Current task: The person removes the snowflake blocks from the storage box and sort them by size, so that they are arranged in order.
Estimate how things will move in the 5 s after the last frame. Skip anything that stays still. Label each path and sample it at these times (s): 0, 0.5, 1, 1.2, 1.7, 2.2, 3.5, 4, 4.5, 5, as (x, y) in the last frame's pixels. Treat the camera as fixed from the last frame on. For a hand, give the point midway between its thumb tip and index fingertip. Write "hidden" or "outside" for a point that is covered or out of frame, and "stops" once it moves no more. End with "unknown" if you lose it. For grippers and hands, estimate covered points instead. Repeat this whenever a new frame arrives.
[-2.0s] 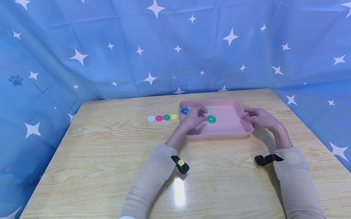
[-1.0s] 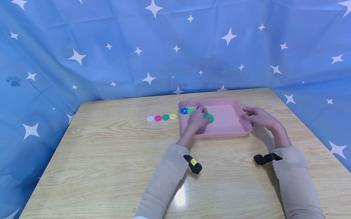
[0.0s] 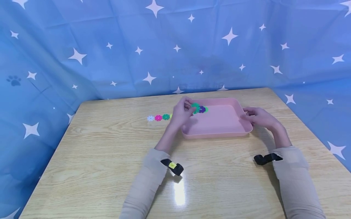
large dark green snowflake block: (195, 108) (173, 105) (155, 109) (148, 112) (141, 116) (143, 119) hidden (143, 119) stops
left hand: (198, 106) (176, 102) (157, 107) (150, 109) (143, 114) (144, 117) (166, 108) (186, 102) (199, 105) (200, 104)

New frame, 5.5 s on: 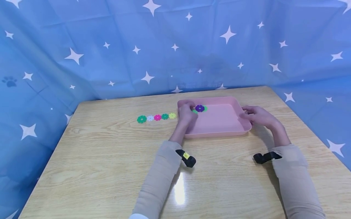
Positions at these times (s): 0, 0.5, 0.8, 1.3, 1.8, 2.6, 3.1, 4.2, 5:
large light green snowflake block: (195, 111) (196, 118) (196, 116) (198, 111) (187, 107) (152, 109) (133, 113) (133, 119) (132, 119)
left hand: (199, 111) (203, 113) (204, 117) (204, 110) (192, 105) (156, 107) (138, 111) (135, 117) (146, 108)

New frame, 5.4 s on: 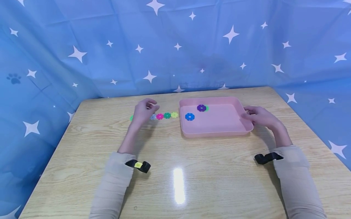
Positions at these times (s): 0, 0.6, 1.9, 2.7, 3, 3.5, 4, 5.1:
blue snowflake block: (190, 117) (190, 117) (198, 118) (201, 118) (200, 113) (190, 109) (171, 108) (125, 115)
left hand: (162, 105) (187, 105) (204, 116) (207, 115) (204, 110) (194, 105) (175, 105) (128, 112)

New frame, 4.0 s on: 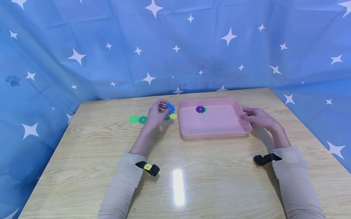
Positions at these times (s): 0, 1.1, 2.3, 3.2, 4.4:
blue snowflake block: (170, 109) (124, 116) (125, 121) hidden (125, 121)
left hand: (174, 106) (127, 114) (127, 118) (146, 110) (197, 106)

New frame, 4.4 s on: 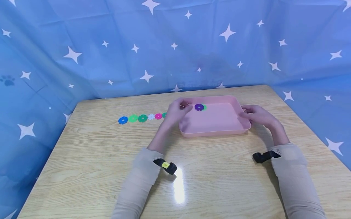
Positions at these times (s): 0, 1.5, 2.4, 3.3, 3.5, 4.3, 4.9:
purple snowflake block: (199, 107) (199, 110) (199, 105) (172, 105) (168, 107) (130, 112) (113, 119)
left hand: (196, 105) (203, 111) (201, 103) (175, 103) (170, 103) (132, 109) (114, 117)

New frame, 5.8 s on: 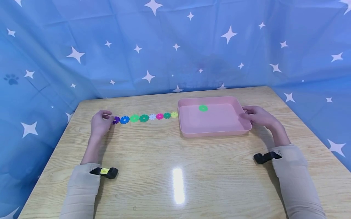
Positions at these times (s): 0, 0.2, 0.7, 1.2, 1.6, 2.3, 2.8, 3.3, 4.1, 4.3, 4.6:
large light green snowflake block: (203, 108) (203, 108) (203, 108) (203, 108) (203, 108) (203, 108) (203, 109) (202, 113) (201, 112) (196, 110) (186, 109)
left hand: (116, 115) (120, 113) (144, 107) (168, 104) (187, 104) (209, 107) (209, 110) (208, 113) (207, 110) (202, 107) (191, 105)

